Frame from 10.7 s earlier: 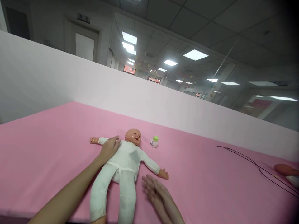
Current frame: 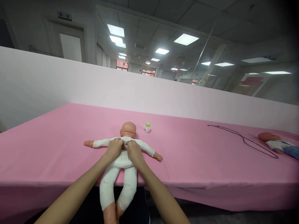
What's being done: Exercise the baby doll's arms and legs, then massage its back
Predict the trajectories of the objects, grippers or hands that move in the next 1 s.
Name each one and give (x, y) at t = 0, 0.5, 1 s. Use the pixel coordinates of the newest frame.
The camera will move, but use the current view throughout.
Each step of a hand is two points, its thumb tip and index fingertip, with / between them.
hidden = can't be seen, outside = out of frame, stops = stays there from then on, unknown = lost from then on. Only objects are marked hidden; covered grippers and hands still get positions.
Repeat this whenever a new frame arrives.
left hand: (122, 145)/(122, 151) (120, 150)/(119, 155) (121, 155)/(118, 161)

